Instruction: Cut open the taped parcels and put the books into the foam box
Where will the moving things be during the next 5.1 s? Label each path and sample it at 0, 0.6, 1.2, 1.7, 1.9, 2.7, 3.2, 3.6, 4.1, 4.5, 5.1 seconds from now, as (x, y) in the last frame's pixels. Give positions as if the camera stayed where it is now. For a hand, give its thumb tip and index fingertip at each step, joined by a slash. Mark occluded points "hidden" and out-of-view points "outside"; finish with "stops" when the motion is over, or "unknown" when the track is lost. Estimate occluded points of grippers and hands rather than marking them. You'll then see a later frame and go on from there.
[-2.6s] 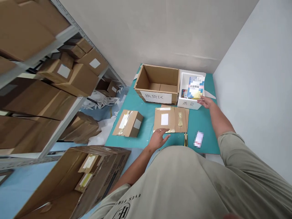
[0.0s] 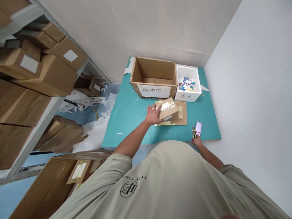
small taped cardboard parcel: (167, 108) (169, 115) (166, 117) (167, 117) (167, 117) (169, 116) stops
yellow and black utility knife: (194, 135) (184, 114) (161, 114) (162, 114) (166, 114) (186, 112) (186, 112) (188, 113) (190, 115) (190, 119) (194, 114)
left hand: (162, 121)/(161, 106) (160, 123)/(149, 119) (161, 120)/(157, 123) (160, 119)/(156, 123) (160, 119)/(155, 124) (157, 121)/(155, 123) (171, 122)/(167, 118) (169, 122)/(165, 118) (169, 123)/(166, 118) (168, 124)/(165, 118) (166, 116)/(164, 116)
right hand: (191, 137)/(193, 135) (181, 119)/(182, 119) (169, 116)/(168, 114) (169, 116)/(169, 115) (171, 117)/(171, 116) (188, 115)/(188, 115) (189, 116)/(186, 116) (189, 117)/(188, 116) (189, 118)/(187, 118) (187, 122)/(185, 122) (194, 118)/(191, 115)

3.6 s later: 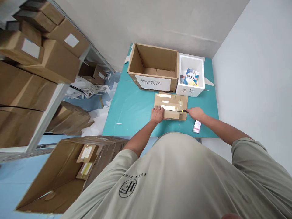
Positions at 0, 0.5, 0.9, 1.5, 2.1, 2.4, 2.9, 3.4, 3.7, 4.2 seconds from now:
yellow and black utility knife: (185, 111) (186, 113) (186, 118) (190, 112) (186, 115) (184, 114) (185, 113) (185, 112) (185, 107) (188, 113)
left hand: (168, 116)/(164, 112) (167, 118)/(165, 113) (166, 119)/(164, 112) (165, 110)/(163, 110) (167, 111)/(171, 108) (168, 111)/(171, 107) (168, 111)/(171, 107) (167, 114)/(171, 107) (167, 114)/(171, 107) (165, 114)/(165, 109)
right hand: (189, 113)/(188, 112) (188, 115)/(186, 114) (186, 119)/(185, 117) (194, 115)/(191, 111) (191, 117)/(186, 114) (190, 116)/(184, 114) (191, 117)/(184, 113) (190, 115)/(183, 110) (189, 109)/(182, 106) (193, 116)/(188, 111)

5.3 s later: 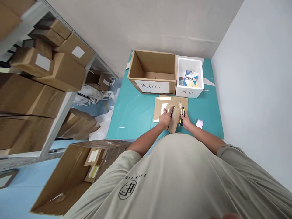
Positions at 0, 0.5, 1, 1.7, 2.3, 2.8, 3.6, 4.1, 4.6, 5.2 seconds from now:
small taped cardboard parcel: (172, 118) (165, 119) (163, 116) (161, 113) (163, 112) (162, 114) (162, 114) (162, 116) (159, 116) (159, 117)
yellow and black utility knife: (182, 117) (178, 112) (185, 113) (176, 118) (176, 119) (177, 121) (178, 116) (185, 114) (190, 124) (187, 127)
left hand: (170, 117)/(170, 107) (168, 118)/(166, 118) unknown
right hand: (179, 114)/(181, 113) (175, 110)/(177, 108) (183, 115)/(183, 113) (177, 122)/(173, 119) (173, 123)/(173, 122) (181, 123)/(177, 120) (182, 120)/(177, 117) (188, 116)/(184, 113) (188, 122)/(188, 125) (185, 128)/(185, 127)

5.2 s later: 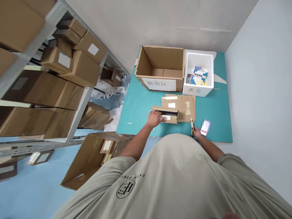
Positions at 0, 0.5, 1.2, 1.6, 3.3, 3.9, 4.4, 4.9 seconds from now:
small taped cardboard parcel: (165, 115) (167, 115) (170, 115) (169, 114) (175, 115) (178, 110) (179, 109) (183, 111)
yellow and black utility knife: (192, 127) (192, 131) (192, 131) (192, 131) (192, 131) (192, 131) (192, 127) (193, 135)
left hand: (165, 117)/(163, 114) (164, 118)/(163, 109) (162, 120)/(163, 115) (161, 119)/(160, 114) (168, 107)/(163, 109) (174, 119)/(168, 103) (168, 117)/(170, 100) (174, 119)/(174, 100)
right hand: (190, 127)/(191, 126) (183, 118)/(180, 114) (183, 122)/(179, 119) (182, 125)/(178, 124) (185, 115)/(183, 115) unknown

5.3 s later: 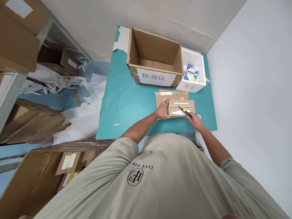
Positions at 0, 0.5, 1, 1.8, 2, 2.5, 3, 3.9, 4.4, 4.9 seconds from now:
small taped cardboard parcel: (181, 109) (180, 111) (180, 112) (178, 111) (176, 110) (173, 109) (171, 110) stops
yellow and black utility knife: (186, 113) (177, 111) (180, 111) (198, 111) (198, 111) (202, 112) (201, 114) stops
left hand: (172, 118)/(170, 98) (172, 120)/(171, 101) (170, 121)/(171, 103) (167, 119)/(167, 102) (166, 119)/(165, 101) (175, 109)/(174, 103) (172, 108)/(172, 102) (172, 110)/(172, 102) (172, 110)/(172, 102) (172, 108)/(171, 102)
right hand: (185, 117)/(185, 116) (179, 113)/(178, 111) (183, 113)/(182, 112) (200, 113)/(199, 113) (199, 113)/(198, 113) (197, 114)/(195, 113) (189, 116)/(187, 113) (188, 116)/(185, 113) stops

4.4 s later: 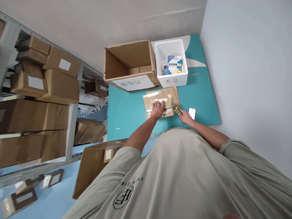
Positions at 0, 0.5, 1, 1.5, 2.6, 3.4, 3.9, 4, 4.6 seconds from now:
yellow and black utility knife: (178, 111) (179, 111) (177, 109) (177, 108) (179, 103) (180, 107) (181, 107) (180, 107) (184, 106)
left hand: (163, 109)/(163, 101) (162, 107)/(162, 100) (163, 106)/(163, 100) (163, 106)/(163, 100) (165, 110)/(168, 108) (169, 116)/(166, 110) stops
right hand: (176, 113)/(175, 111) (177, 112)/(176, 111) (183, 111)/(177, 107) (184, 111)/(177, 107) (186, 106)/(179, 102) (182, 109)/(178, 105) (182, 109)/(179, 106) (181, 109)/(178, 106) (185, 109)/(184, 106)

